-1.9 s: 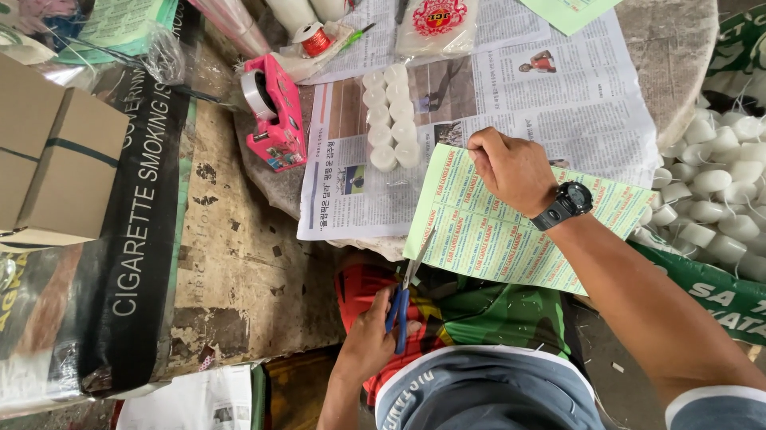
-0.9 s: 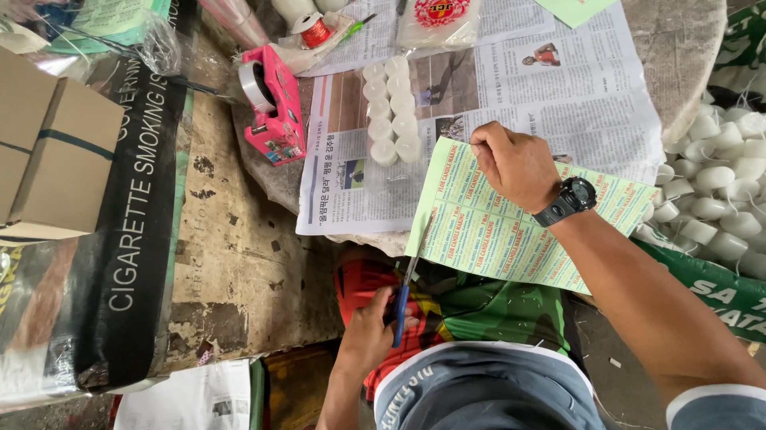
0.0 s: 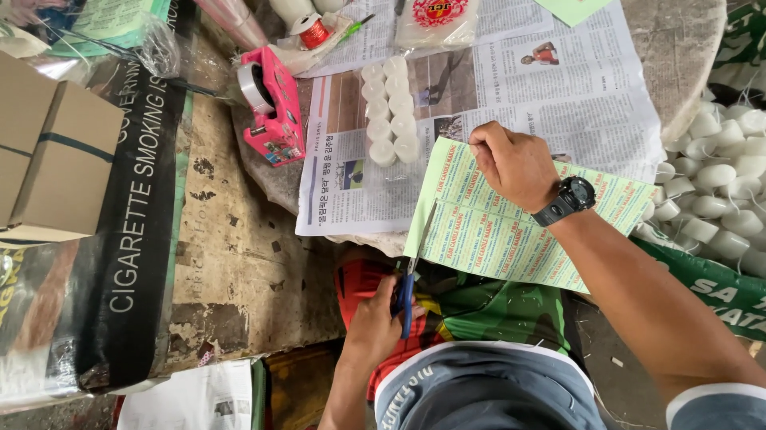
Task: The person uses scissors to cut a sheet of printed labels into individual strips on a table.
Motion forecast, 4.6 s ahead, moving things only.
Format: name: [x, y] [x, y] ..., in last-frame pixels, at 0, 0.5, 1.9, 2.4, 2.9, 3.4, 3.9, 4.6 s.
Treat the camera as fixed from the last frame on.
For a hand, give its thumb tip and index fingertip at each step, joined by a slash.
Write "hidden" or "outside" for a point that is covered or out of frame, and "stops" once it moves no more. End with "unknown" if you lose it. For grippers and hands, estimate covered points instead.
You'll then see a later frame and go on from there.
blue-handled scissors: [408, 282] [410, 282] [416, 306] [414, 310] [378, 299] [331, 350] [334, 356] [461, 338]
green printed label sheet: [527, 225] [526, 224] [496, 256] [487, 259] [482, 226] [546, 165] [555, 172] [547, 178]
thin green paper offcut: hidden hidden [415, 248] [415, 248] [369, 287] [325, 285] hidden hidden
left hand: [424, 311]/[404, 289] [426, 308]/[403, 287] [432, 315]/[395, 311] [426, 312]/[399, 301] [395, 337]/[362, 297] [313, 366]/[290, 346] [373, 375]/[374, 362] [472, 391]/[449, 344]
right hand: [479, 146]/[475, 144] [477, 151]/[474, 147] [468, 189]/[466, 186] [464, 198]/[461, 192] [499, 146]/[498, 138] [585, 48]/[602, 18] [620, 223]/[599, 209] [567, 268]/[559, 275]

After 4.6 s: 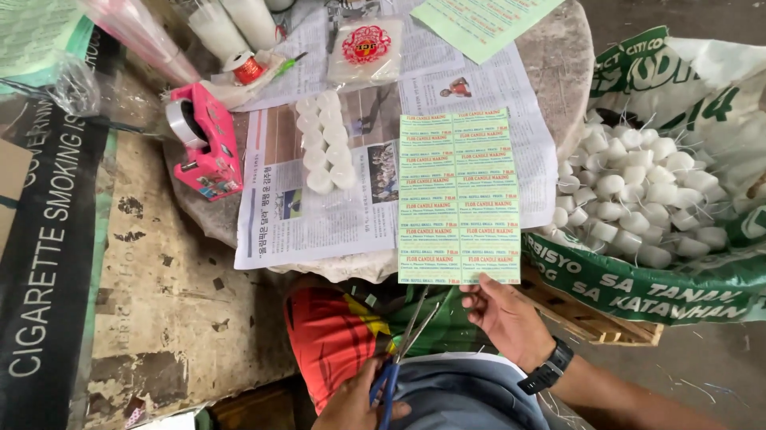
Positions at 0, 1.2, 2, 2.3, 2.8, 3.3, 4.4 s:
blue-handled scissors: [397, 356] [438, 311] [437, 310] [436, 310] [436, 312] [432, 319] [430, 328]
green printed label sheet: [458, 197] [439, 195] [440, 198] [440, 199] [440, 202] [434, 214] [432, 229]
left hand: [409, 407]/[388, 363] [462, 350]/[432, 313] [458, 350]/[432, 314] [457, 352]/[431, 317] [458, 353]/[425, 335] [453, 348]/[428, 326] [452, 345]/[422, 314]
right hand: [483, 277]/[477, 285] [452, 276]/[450, 277] [451, 276]/[450, 284] [450, 277]/[448, 285] [449, 278]/[450, 289] [442, 288]/[448, 312] [440, 304]/[437, 309]

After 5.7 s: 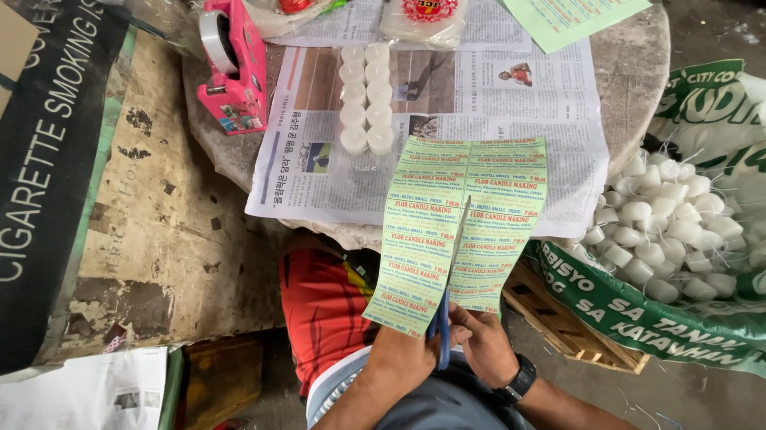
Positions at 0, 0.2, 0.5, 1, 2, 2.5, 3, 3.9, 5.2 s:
blue-handled scissors: [444, 322] [443, 323] [442, 326] [439, 324] [444, 329] [444, 318] [440, 329] [443, 329] [445, 305]
green printed label sheet: [464, 227] [464, 225] [464, 225] [460, 215] [487, 230] [479, 241] [467, 239] [464, 245] [461, 254]
left hand: [467, 332]/[448, 312] [464, 331]/[450, 297] [460, 335]/[448, 311] [434, 332]/[453, 309] [472, 361]/[418, 307] [466, 370]/[437, 294] [461, 344]/[448, 343] [454, 338]/[450, 353] [455, 339]/[462, 320]
right hand: [454, 307]/[436, 299] [454, 308]/[437, 305] [451, 307]/[440, 326] [451, 312]/[460, 341] [524, 255]/[517, 207] [519, 249]/[504, 218] [496, 234]/[494, 200] [494, 225]/[491, 214] [490, 242]/[488, 213]

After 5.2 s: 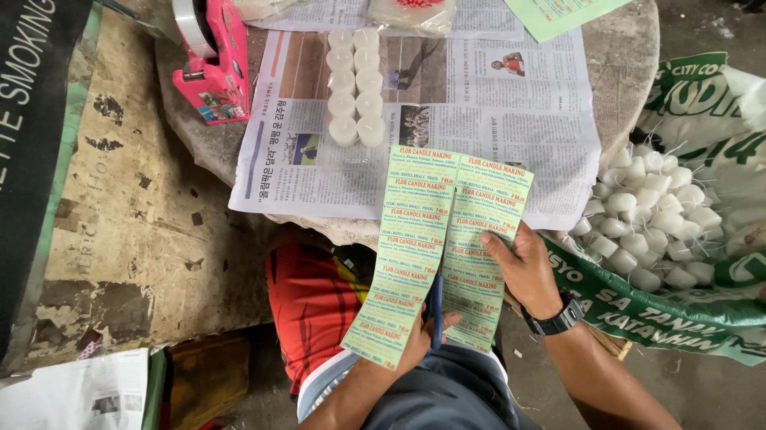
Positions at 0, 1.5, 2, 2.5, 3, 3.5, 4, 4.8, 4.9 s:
blue-handled scissors: [436, 299] [425, 282] [426, 255] [425, 234] [395, 286] [348, 366] [374, 342] [318, 212] [275, 171]
green printed label sheet: [452, 247] [474, 256] [489, 250] [515, 105] [446, 111] stops
green printed label strip: hidden [388, 275] [372, 266] [335, 234] [330, 232] [383, 263] [505, 149] [502, 119] [503, 111]
left hand: [446, 332]/[453, 313] [446, 302]/[428, 256] [441, 290]/[425, 235] [432, 280]/[440, 218] [417, 327]/[420, 260] [367, 393]/[363, 322] [384, 377]/[386, 311] [314, 253]/[326, 264] [302, 248]/[272, 206]
right hand: [483, 235]/[480, 206] [473, 252]/[466, 227] [485, 237]/[480, 227] [527, 78]/[563, 33] [414, 213]/[415, 179] [436, 206]/[426, 196] [588, 145]/[601, 127] [476, 141]/[488, 112] [469, 132]/[482, 101]

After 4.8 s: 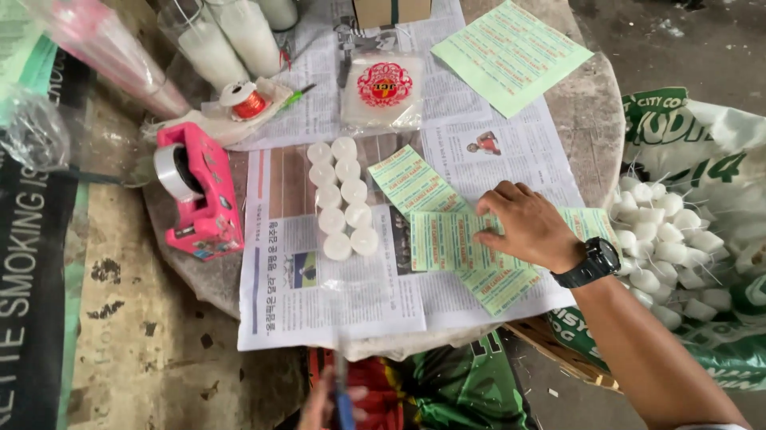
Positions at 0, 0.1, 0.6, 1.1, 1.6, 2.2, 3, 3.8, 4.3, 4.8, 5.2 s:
blue-handled scissors: [340, 370] [294, 360] [282, 299] [286, 263] [279, 281] stops
green printed label sheet: [431, 201] [431, 201] [431, 201] [431, 201] [431, 201] [455, 266] [438, 250] [445, 252] [407, 274] [446, 288] [414, 271]
green printed label strip: [503, 239] [503, 232] [516, 232] [461, 217] [465, 219] [448, 265] [414, 275] [374, 239] [345, 203] [413, 239] [407, 262]
left hand: [338, 381]/[351, 384] [327, 390]/[287, 342] [312, 329]/[267, 287] [276, 289]/[268, 272] [405, 287]/[387, 253] [394, 270]/[381, 234] [391, 254]/[382, 263] [322, 235]/[317, 234] [308, 256]/[287, 227] [230, 356]/[216, 326] [377, 266]/[355, 277]
right hand: [477, 239]/[483, 210] [469, 232]/[475, 200] [467, 212]/[474, 203] [423, 172]/[442, 148] [420, 167]/[401, 139] [433, 190]/[434, 168] [435, 226]/[472, 250] [460, 208]/[434, 217] [491, 188]/[436, 183] [453, 209]/[459, 231] [440, 235]/[416, 234]

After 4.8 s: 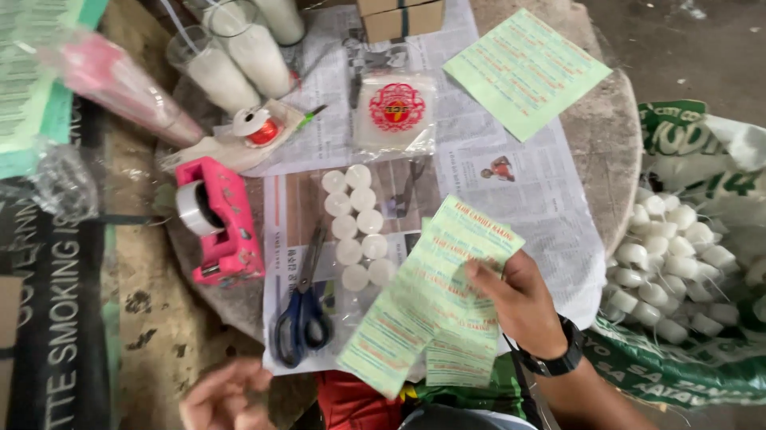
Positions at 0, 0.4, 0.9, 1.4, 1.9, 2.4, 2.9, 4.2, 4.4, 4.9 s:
green printed label sheet: [461, 334] [432, 320] [434, 319] [435, 320] [440, 322] [437, 320] [444, 317] [418, 323] [458, 287] [493, 259]
green printed label strip: [431, 293] [427, 318] [431, 326] [434, 324] [438, 325] [434, 324] [440, 321] [414, 325] [455, 288] [490, 260]
left hand: [266, 391]/[252, 363] [397, 314]/[377, 322] [405, 320]/[388, 329] [402, 322]/[393, 336] [402, 323]/[391, 341] [402, 327]/[391, 344] [404, 339]/[395, 351] [355, 309]/[351, 326] [300, 322]/[301, 318] [302, 325]/[276, 307]
right hand: [468, 262]/[473, 282] [457, 297]/[434, 289] [459, 287]/[432, 282] [464, 289]/[463, 315] [467, 288]/[470, 316] [468, 281]/[491, 316] [475, 278]/[447, 284] [444, 316]/[428, 307] [493, 299]/[481, 284] [524, 262]/[562, 270]

